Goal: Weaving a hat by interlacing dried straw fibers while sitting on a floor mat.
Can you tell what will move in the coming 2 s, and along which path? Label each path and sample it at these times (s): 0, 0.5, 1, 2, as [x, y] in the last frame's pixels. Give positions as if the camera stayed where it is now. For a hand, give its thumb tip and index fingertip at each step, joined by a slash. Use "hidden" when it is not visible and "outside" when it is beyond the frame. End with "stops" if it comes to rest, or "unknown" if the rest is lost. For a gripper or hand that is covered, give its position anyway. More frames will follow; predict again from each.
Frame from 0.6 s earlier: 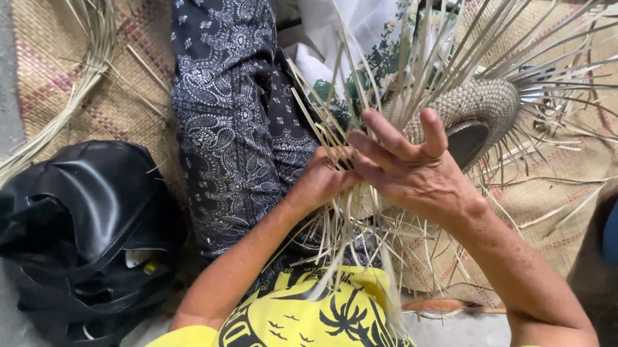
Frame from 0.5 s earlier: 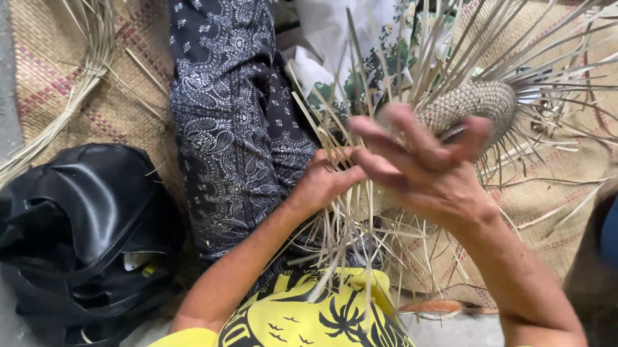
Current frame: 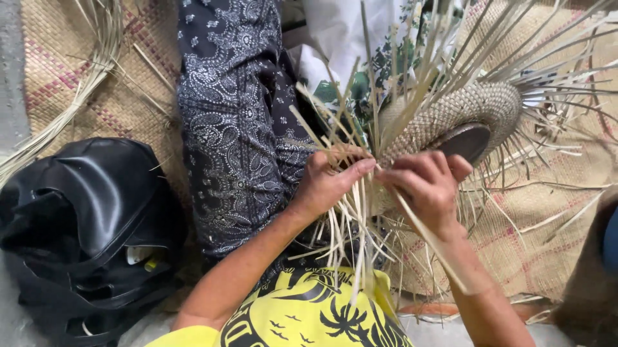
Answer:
partly woven straw hat on a wooden form: [448, 137] [441, 146] [437, 148] [442, 148]
left hand: [371, 164]/[370, 159] [326, 131]/[322, 146] [352, 173]/[348, 161] [321, 209]/[321, 180]
right hand: [383, 176]/[381, 173] [348, 241]/[334, 245] [365, 227]/[364, 156] [358, 256]/[343, 257]

